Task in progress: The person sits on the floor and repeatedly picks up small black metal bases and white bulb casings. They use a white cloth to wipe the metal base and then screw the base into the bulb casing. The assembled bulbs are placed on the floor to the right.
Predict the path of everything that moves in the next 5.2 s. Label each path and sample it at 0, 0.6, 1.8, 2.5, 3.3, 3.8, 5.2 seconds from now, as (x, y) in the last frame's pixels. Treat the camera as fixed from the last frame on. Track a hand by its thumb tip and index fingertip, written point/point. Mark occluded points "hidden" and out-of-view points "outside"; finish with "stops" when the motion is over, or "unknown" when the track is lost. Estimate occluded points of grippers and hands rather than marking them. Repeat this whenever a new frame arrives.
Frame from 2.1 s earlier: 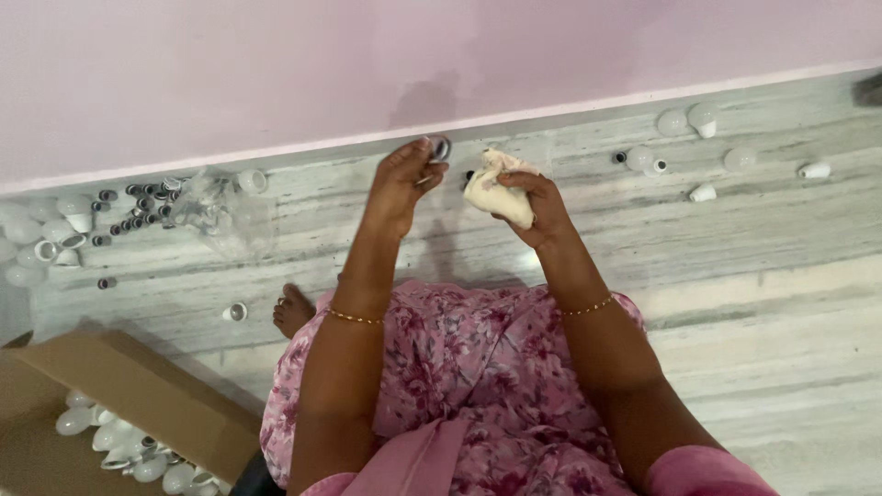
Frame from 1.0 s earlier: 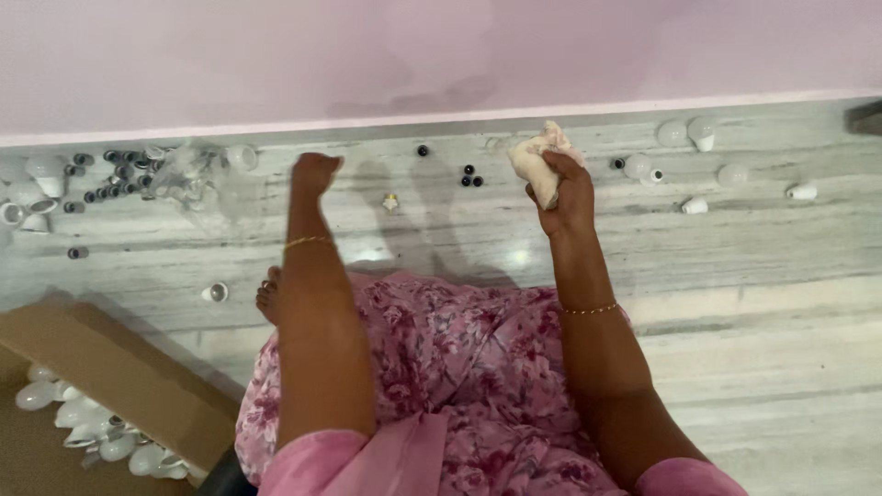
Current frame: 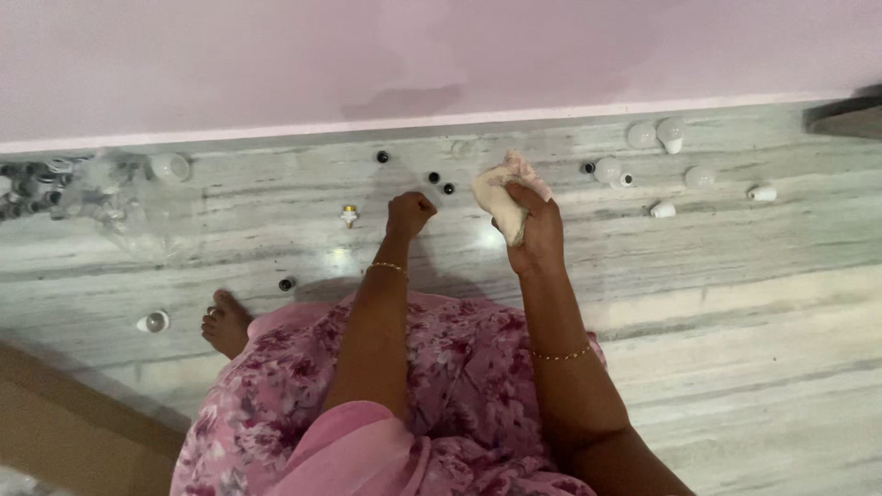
white wiping cloth: (506, 197) (491, 220) (453, 218) (442, 223) (453, 247) (460, 232) (456, 234)
black and silver bulb base: (429, 208) (438, 236) (446, 222) (433, 217) (445, 215) (441, 217) (430, 206)
left hand: (436, 212)/(431, 210) (442, 248)/(433, 202) (433, 227)/(403, 169) (422, 218)/(392, 168) (430, 225)/(425, 170) (437, 226)/(424, 176) (436, 219)/(421, 174)
right hand: (515, 187)/(506, 177) (493, 214)/(490, 184) (462, 238)/(446, 192) (442, 239)/(436, 194) (456, 219)/(437, 199) (435, 236)/(441, 195) (451, 220)/(446, 194)

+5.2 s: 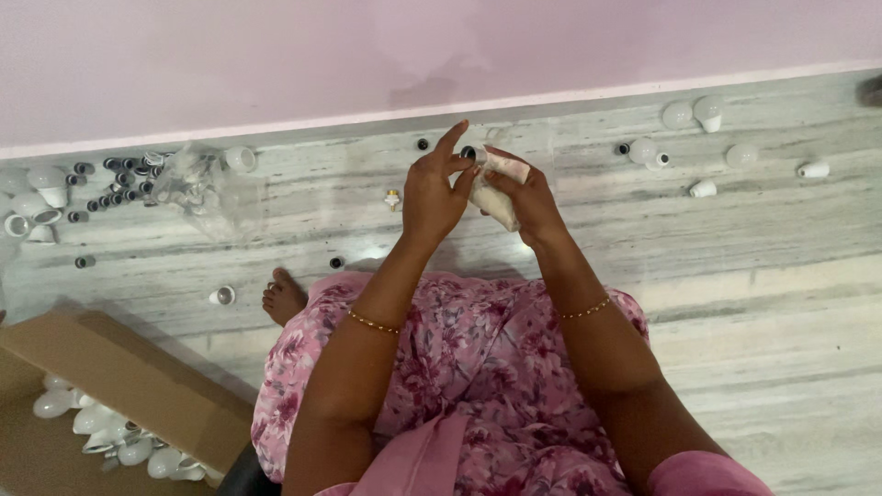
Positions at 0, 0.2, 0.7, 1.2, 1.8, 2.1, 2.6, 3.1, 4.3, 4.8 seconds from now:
white wiping cloth: (496, 189) (489, 189) (485, 190) (485, 180) (492, 194) (493, 192) (514, 173) (491, 192) (483, 191) (491, 203)
black and silver bulb base: (473, 154) (458, 147) (458, 145) (461, 151) (471, 158) (465, 154) (469, 167) stops
left hand: (478, 168)/(465, 122) (463, 159)/(450, 115) (460, 159)/(449, 121) (460, 164)/(450, 125) (465, 162)/(467, 126) (456, 152)/(461, 128) (478, 184)/(473, 148) (471, 176)/(465, 153) (468, 152)/(454, 179) (474, 178)/(472, 164)
right hand: (491, 174)/(487, 151) (484, 182)/(480, 151) (479, 183)/(475, 151) (476, 181)/(478, 151) (497, 165)/(480, 166) (488, 166)/(481, 161) (504, 155)/(505, 143) (485, 178)/(477, 161) (474, 192)/(465, 169) (492, 182)/(475, 166)

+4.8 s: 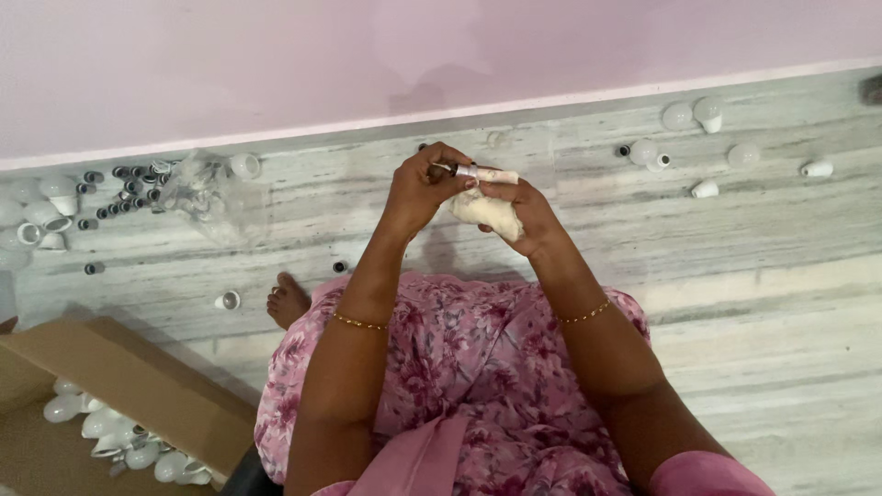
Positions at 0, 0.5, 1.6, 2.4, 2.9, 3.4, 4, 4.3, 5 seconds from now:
white wiping cloth: (488, 205) (516, 178) (508, 178) (513, 172) (488, 173) (460, 178) (471, 185) (461, 176) (497, 193)
black and silver bulb base: (422, 147) (422, 147) (422, 147) (445, 159) (443, 175) (437, 161) (448, 154) (439, 160) (464, 168)
left hand: (470, 181)/(467, 166) (44, 292)/(55, 286) (452, 180)/(440, 162) (457, 164)/(445, 152) (452, 185)/(445, 147) (446, 170)/(442, 137) (453, 170)/(447, 131) (447, 168)/(445, 132) (470, 185)/(463, 155)
right hand: (488, 184)/(471, 168) (524, 158)/(514, 154) (513, 158)/(507, 146) (515, 152)/(506, 138) (494, 160)/(485, 136) (463, 182)/(451, 144) (469, 177)/(462, 146) (466, 186)/(452, 149) (486, 169)/(477, 158)

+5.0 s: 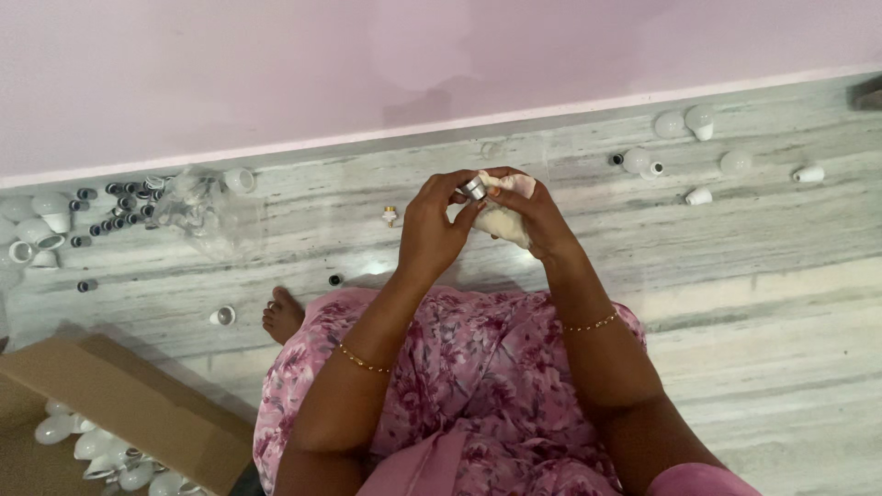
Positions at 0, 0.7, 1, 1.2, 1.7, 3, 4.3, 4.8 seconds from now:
white wiping cloth: (506, 211) (502, 193) (500, 192) (500, 194) (499, 192) (478, 194) (488, 203) (497, 195)
left hand: (479, 205)/(472, 176) outside outside outside outside (465, 196)/(457, 169) (467, 193)/(470, 180) (464, 191)/(469, 180)
right hand: (495, 188)/(485, 176) (502, 165)/(491, 159) (498, 165)/(490, 159) (499, 166)/(492, 160) (497, 165)/(488, 159) (476, 197)/(472, 166) (485, 186)/(472, 163) (471, 198)/(484, 175)

